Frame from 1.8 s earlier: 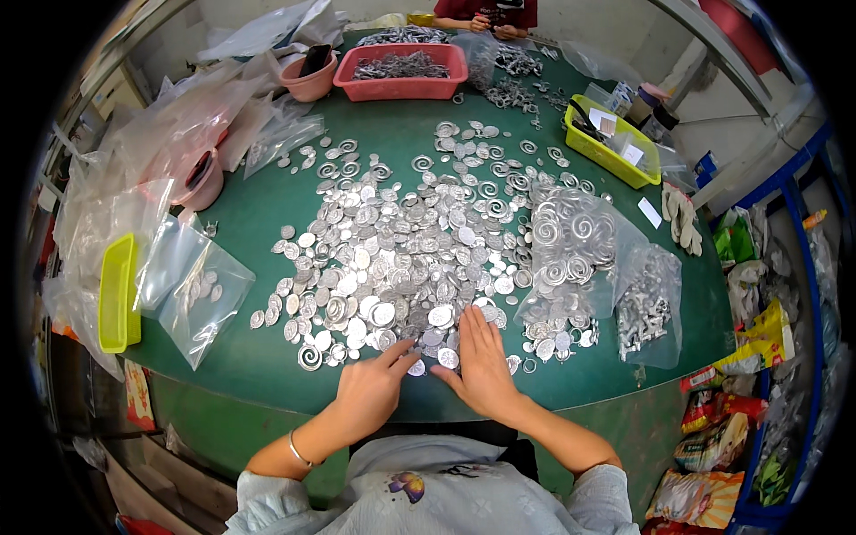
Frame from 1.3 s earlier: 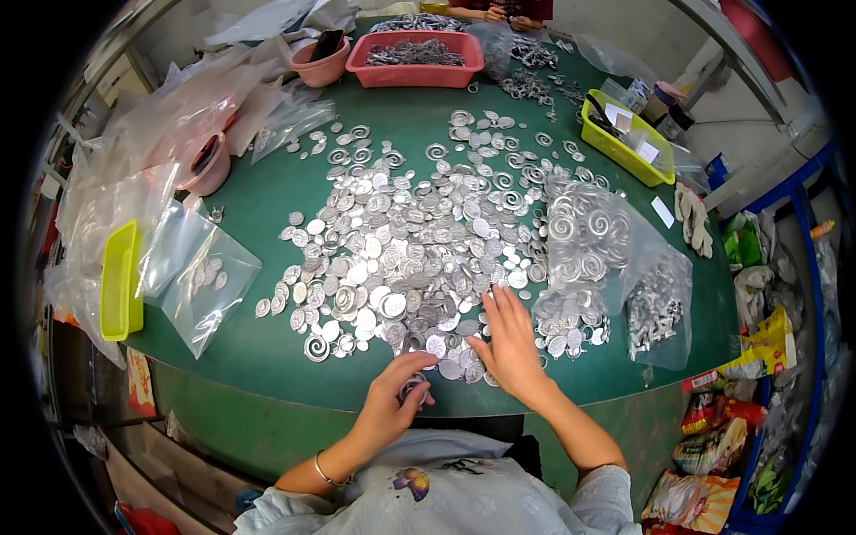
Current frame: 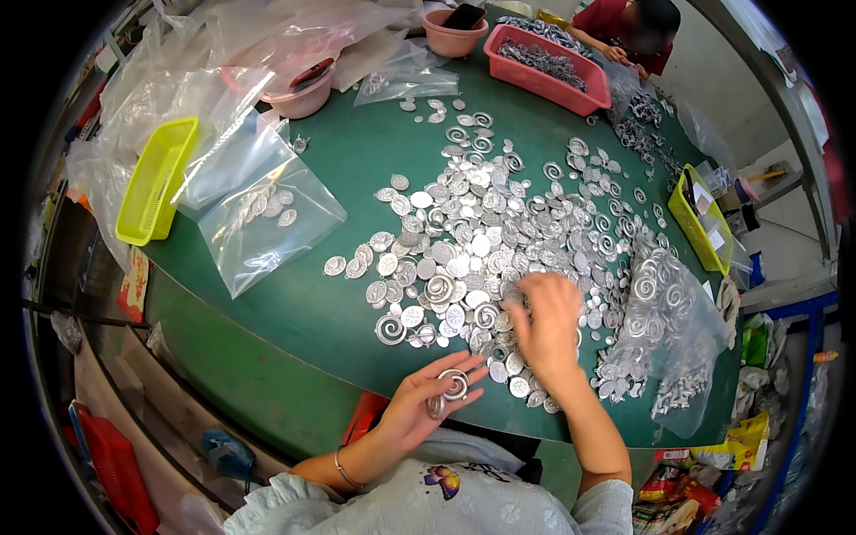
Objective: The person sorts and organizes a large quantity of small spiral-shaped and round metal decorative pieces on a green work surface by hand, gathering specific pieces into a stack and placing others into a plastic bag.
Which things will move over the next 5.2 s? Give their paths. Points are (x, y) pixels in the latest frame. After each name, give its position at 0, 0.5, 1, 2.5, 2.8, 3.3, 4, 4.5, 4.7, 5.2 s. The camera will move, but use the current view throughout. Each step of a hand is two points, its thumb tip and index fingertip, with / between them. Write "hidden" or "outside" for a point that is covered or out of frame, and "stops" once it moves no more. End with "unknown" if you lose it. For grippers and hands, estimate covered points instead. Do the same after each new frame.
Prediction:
bunch of silver spiral pieces: (448, 391) (444, 379) (449, 370) (445, 386) (452, 390) (447, 366) (441, 370) (433, 368) (411, 361) (426, 376)
silver spiral piece: (440, 288) (440, 288) (440, 288) (440, 288) (439, 286) (445, 274) (453, 258) (456, 257) (406, 334) hidden
left hand: (451, 377)/(468, 354) (435, 359)/(453, 341) (449, 364)/(438, 323) (437, 364)/(461, 340) (448, 370)/(469, 352) (442, 349)/(459, 327) (445, 364)/(456, 334) (433, 357)/(446, 325) (388, 334)/(411, 312) (409, 354)/(439, 340)
right hand: (513, 305)/(523, 292) (464, 366)/(471, 353) (488, 325)/(489, 306) (476, 332)/(473, 323) (453, 301)/(450, 282) (455, 259)/(465, 238) (475, 263)/(486, 244) (454, 259)/(459, 253) (425, 335)/(426, 326) (480, 293)/(471, 273)

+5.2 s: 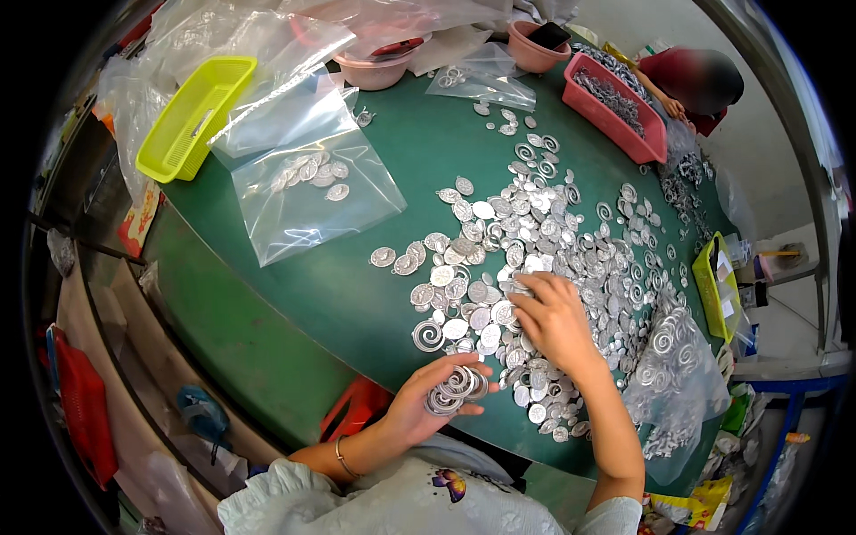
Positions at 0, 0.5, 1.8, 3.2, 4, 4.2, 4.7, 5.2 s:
bunch of silver spiral pieces: (456, 388) (428, 382) (440, 366) (506, 273) (524, 297) (518, 295) (516, 287) (525, 311)
pile of silver oval pieces: (535, 281) (538, 281) (553, 285) stops
left hand: (445, 364)/(475, 354) (412, 363)/(436, 356) (419, 341)/(446, 323) (510, 249)/(520, 240) (531, 272)/(550, 275) (523, 269)/(542, 269) (517, 257)/(530, 253) (532, 284)/(548, 288)
right hand: (520, 315)/(518, 294) (453, 349)/(437, 318) (478, 349)/(482, 336) (546, 156)/(563, 140) (534, 203)/(547, 181) (526, 218)/(537, 201) (537, 208)/(541, 194) (547, 252)/(536, 249)

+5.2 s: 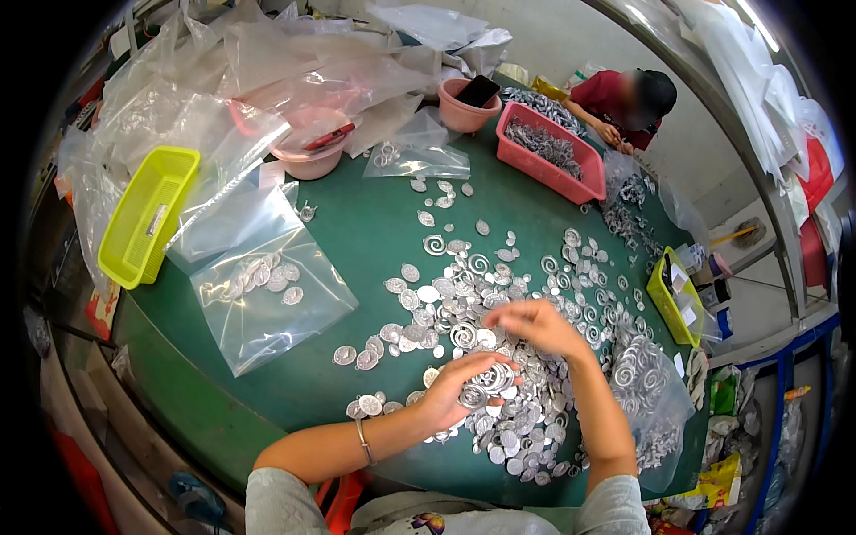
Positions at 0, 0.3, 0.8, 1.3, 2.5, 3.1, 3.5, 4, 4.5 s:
bunch of silver spiral pieces: (487, 384) (491, 386) (470, 363) (483, 376) (492, 386) (492, 395) (479, 381) (492, 390) (492, 390)
left hand: (490, 359)/(506, 359) (495, 363)/(513, 364) (454, 328)/(482, 323) (481, 346)/(498, 347) (492, 356)/(511, 358) (497, 369)/(513, 369) (469, 343)/(497, 349) (491, 358)/(516, 367) (496, 360)/(519, 368)
right hand: (501, 324)/(490, 321) (481, 270)/(495, 256) (485, 310)/(485, 296) (482, 318)/(476, 294) (479, 313)/(474, 290) (469, 347)/(476, 323) (500, 364)/(496, 348) (492, 300)/(487, 296) (483, 294)/(490, 283)

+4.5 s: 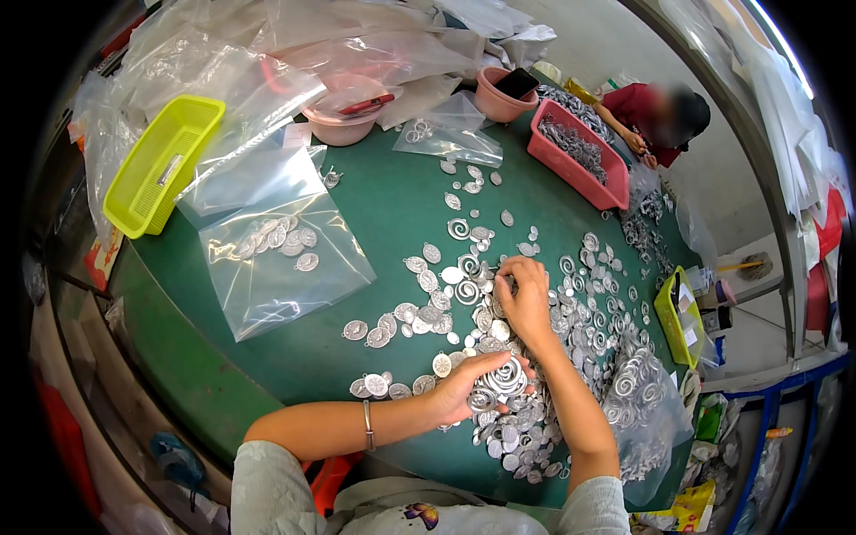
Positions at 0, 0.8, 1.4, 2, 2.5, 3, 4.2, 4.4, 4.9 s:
bunch of silver spiral pieces: (498, 383) (497, 375) (490, 356) (497, 378) (493, 382) (456, 360) (626, 390) stops
left hand: (505, 352)/(526, 363) (502, 345)/(523, 350) (483, 319)/(511, 327) (500, 339)/(524, 347) (502, 346)/(518, 353) (472, 324)/(491, 331) (650, 408)/(657, 382) (631, 425)/(644, 399) (540, 457)/(556, 446)
right hand: (496, 284)/(504, 274) (509, 270)/(511, 270) (470, 274)/(476, 249) (507, 337)/(504, 319) (496, 304)/(501, 299) (490, 351)/(502, 327) (658, 409)/(655, 398) (648, 416)/(645, 399) (628, 481)/(623, 475)

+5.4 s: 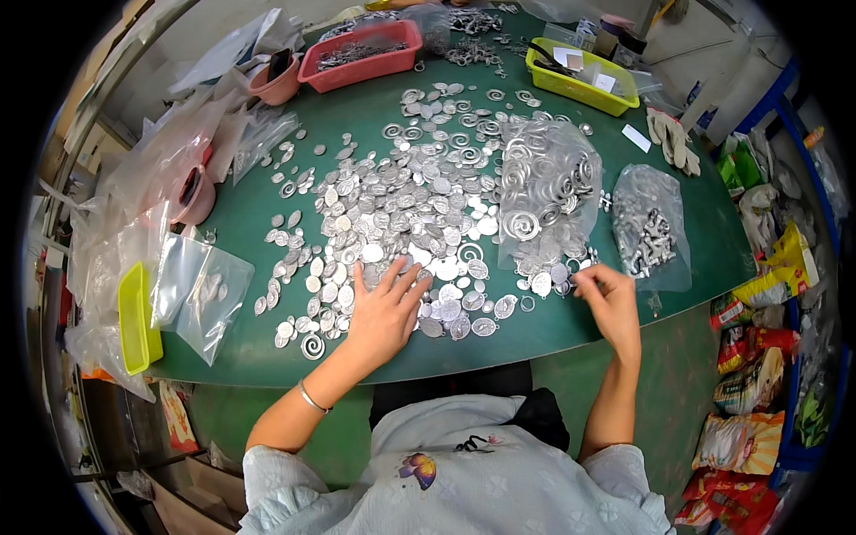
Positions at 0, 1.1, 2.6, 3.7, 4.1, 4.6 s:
bunch of silver spiral pieces: hidden hidden (346, 236) (350, 259) (356, 254) (359, 257)
left hand: (414, 306)/(426, 281) (397, 293)/(409, 276) (340, 236)/(343, 203) (344, 236)/(359, 221) (348, 236)/(364, 217) (352, 239)/(370, 225)
right hand: (579, 278)/(577, 278) (470, 264)/(483, 249) (392, 180)/(397, 165) (452, 144)/(461, 133) (457, 142)/(468, 132) (476, 161)/(479, 146)

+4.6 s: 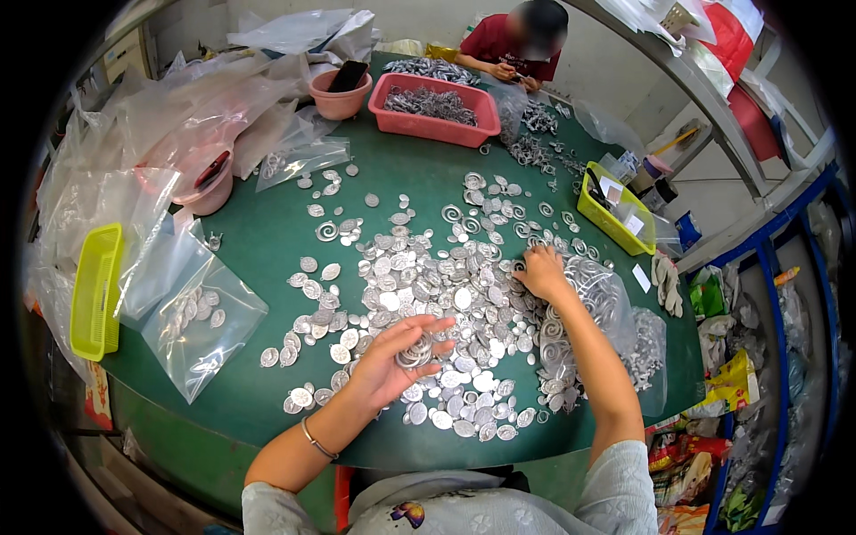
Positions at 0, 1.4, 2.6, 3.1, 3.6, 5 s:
bunch of silver spiral pieces: (415, 350) (411, 361) (409, 349) (406, 351) (400, 342) (380, 336)
left hand: (414, 332)/(431, 320) (418, 343)/(426, 322) (396, 318)/(422, 314) (387, 309)/(427, 302) (399, 315)/(414, 298) (387, 326)/(391, 293)
right hand: (515, 270)/(521, 257) (469, 281)/(458, 282) (512, 237)/(519, 231) (451, 269)/(446, 269) (541, 213)/(551, 206) (472, 178)/(476, 176)

